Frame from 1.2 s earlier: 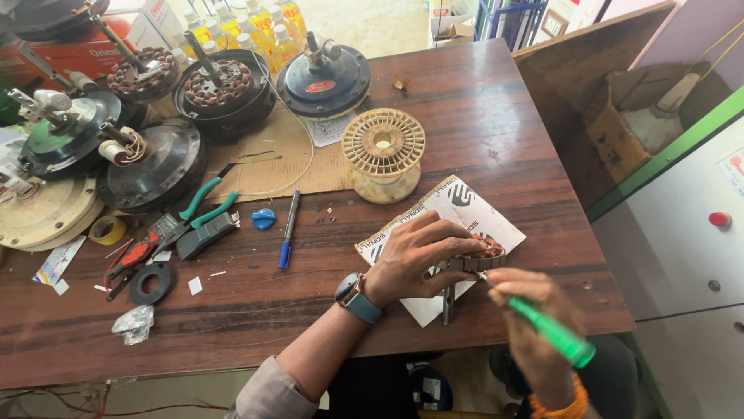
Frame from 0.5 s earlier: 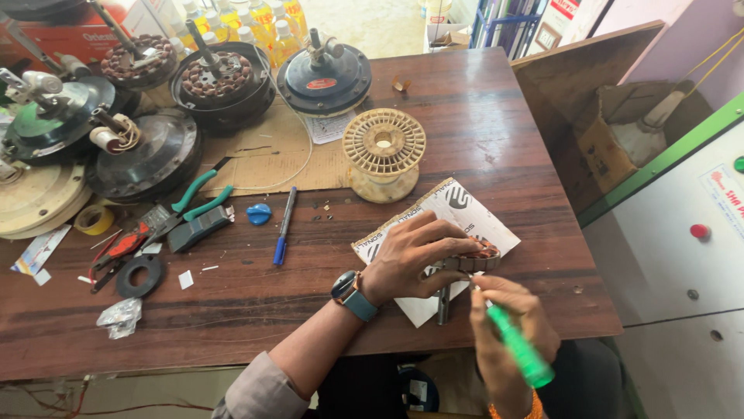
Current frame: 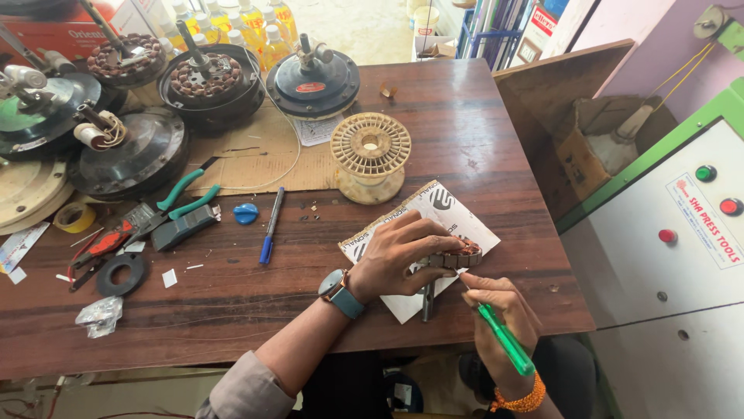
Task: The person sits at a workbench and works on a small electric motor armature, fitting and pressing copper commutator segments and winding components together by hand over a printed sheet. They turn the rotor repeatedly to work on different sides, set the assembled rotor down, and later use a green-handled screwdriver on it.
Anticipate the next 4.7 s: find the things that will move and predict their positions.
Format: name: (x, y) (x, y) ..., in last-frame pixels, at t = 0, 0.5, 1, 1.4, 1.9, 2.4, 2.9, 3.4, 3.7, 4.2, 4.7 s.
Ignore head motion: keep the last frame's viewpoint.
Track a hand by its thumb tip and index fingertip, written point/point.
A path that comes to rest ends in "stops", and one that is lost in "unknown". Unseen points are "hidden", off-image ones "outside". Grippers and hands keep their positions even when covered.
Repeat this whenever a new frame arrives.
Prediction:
green-handled screwdriver: (496, 325) (516, 293) (512, 291) (514, 309) (523, 286) (531, 249) (537, 250) (537, 256) (524, 240) (526, 238) (510, 234)
left hand: (446, 274)/(460, 244) (447, 274)/(459, 245) (451, 269)/(458, 240) (451, 269)/(459, 238) (452, 269)/(463, 237) (453, 267)/(465, 230) (452, 267)/(461, 233) (451, 267)/(464, 230) (453, 264)/(465, 233) stops
right hand: (463, 293)/(473, 291) (478, 277)/(478, 271) (470, 274)/(475, 265) (473, 278)/(478, 271) (479, 270)/(482, 262) (493, 249)/(490, 242) (500, 250)/(497, 242) (491, 253)/(490, 243) (479, 244)/(477, 233) (484, 246)/(481, 238) (468, 244)/(468, 236)

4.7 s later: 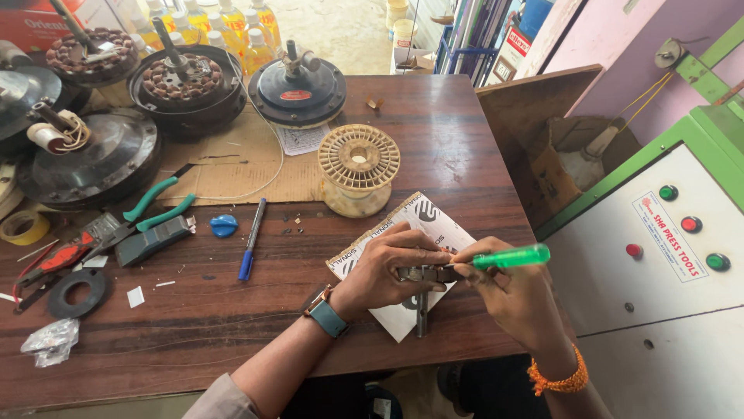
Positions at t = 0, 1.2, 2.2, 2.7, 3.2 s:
left hand: (439, 293)/(452, 261) (437, 292)/(449, 257) (396, 239)/(394, 226) (342, 354)/(327, 344) outside
right hand: (458, 268)/(458, 261) (455, 260)/(456, 257) (507, 275)/(511, 280) unknown

